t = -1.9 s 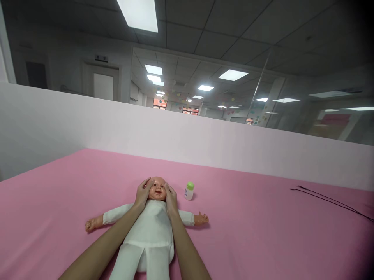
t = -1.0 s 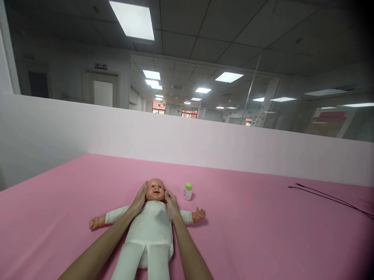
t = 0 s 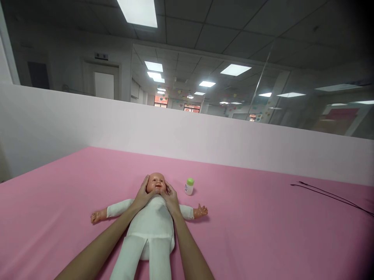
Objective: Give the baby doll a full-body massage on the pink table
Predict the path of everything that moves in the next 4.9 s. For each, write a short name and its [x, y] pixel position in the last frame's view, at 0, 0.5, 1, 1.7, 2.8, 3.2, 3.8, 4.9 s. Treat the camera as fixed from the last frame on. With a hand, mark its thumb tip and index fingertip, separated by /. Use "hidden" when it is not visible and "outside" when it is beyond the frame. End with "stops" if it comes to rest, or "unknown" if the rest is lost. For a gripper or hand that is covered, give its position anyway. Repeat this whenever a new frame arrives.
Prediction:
baby doll in white outfit: [152, 224] [152, 223] [150, 226] [149, 230] stops
left hand: [158, 187]/[148, 175] [150, 181]/[148, 175] [121, 211]/[114, 213] [124, 200]/[124, 199] [136, 221]/[143, 221] [118, 195]/[114, 200] unknown
right hand: [161, 188]/[163, 179] [168, 184]/[163, 182] [188, 210]/[191, 215] unknown

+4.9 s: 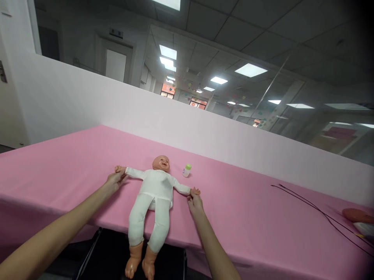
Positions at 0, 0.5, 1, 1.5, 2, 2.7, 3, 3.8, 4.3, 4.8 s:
left hand: [130, 165]/[126, 169] [150, 185]/[154, 186] [137, 168]/[134, 169] [141, 172]/[140, 172] [148, 183]/[150, 181] [122, 175]/[120, 176] [136, 181]/[136, 174] [156, 195]/[152, 183] [146, 210]/[148, 194] [175, 185]/[178, 182]
right hand: [190, 184]/[191, 187] [168, 196]/[163, 193] [187, 185]/[189, 186] [181, 185]/[182, 184] [170, 194]/[167, 189] [192, 194]/[198, 192] [188, 195]/[194, 190] [167, 199]/[166, 191] [168, 199]/[167, 191] [170, 199]/[170, 190]

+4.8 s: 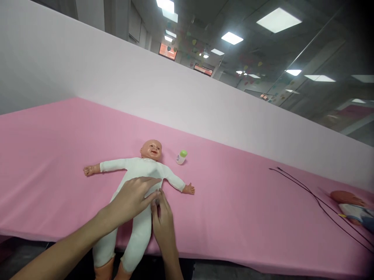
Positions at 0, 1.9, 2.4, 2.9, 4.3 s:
baby doll in white outfit: [141, 187] [141, 187] [141, 187] [139, 188] [131, 195]
left hand: [160, 189]/[165, 182] [164, 144]/[176, 143] [142, 168]/[140, 156] [122, 168]/[121, 160] [107, 180]/[112, 179]

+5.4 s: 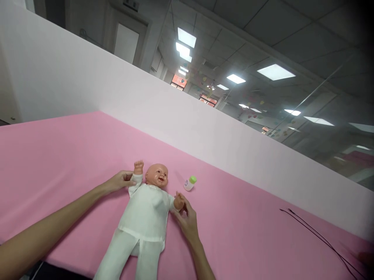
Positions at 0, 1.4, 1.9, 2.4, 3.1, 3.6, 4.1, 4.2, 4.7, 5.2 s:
baby doll in white outfit: [144, 222] [144, 222] [144, 222] [144, 221] [143, 222] [145, 221] [146, 214] stops
left hand: [137, 183]/[137, 185] [133, 191]/[135, 190] [140, 178]/[141, 180] [130, 197]/[129, 197] [128, 176]/[122, 159] [128, 192]/[134, 190] unknown
right hand: [172, 208]/[176, 194] [171, 207]/[169, 204] [174, 193]/[170, 202] [169, 210]/[167, 207] [182, 198]/[182, 199] [180, 223]/[176, 219] [177, 205]/[171, 204] [178, 203]/[175, 202] [194, 186]/[193, 178] [183, 187]/[185, 175]

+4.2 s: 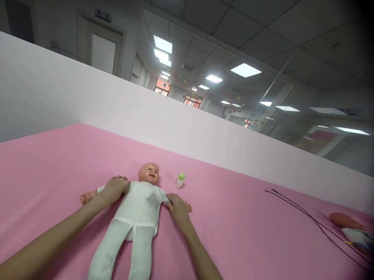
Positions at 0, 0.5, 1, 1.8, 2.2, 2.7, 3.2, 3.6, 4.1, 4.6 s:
left hand: [126, 189]/[131, 191] [183, 167]/[185, 175] [167, 179]/[179, 180] [144, 204]/[146, 191] [138, 222]/[141, 200] [129, 216]/[128, 198] [132, 213]/[130, 195] [133, 209]/[133, 195] unknown
right hand: [168, 199]/[165, 199] [181, 181]/[181, 174] [168, 182]/[170, 171] [141, 206]/[144, 191] [138, 219]/[141, 199] [144, 214]/[151, 199] [147, 209]/[154, 196] [158, 197]/[162, 188] [178, 205]/[184, 209] [169, 190]/[167, 194]

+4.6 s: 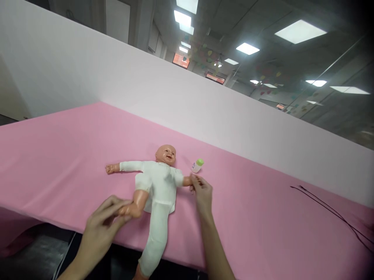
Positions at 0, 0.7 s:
right hand: [190, 176]/[187, 179] [200, 176]/[198, 180]

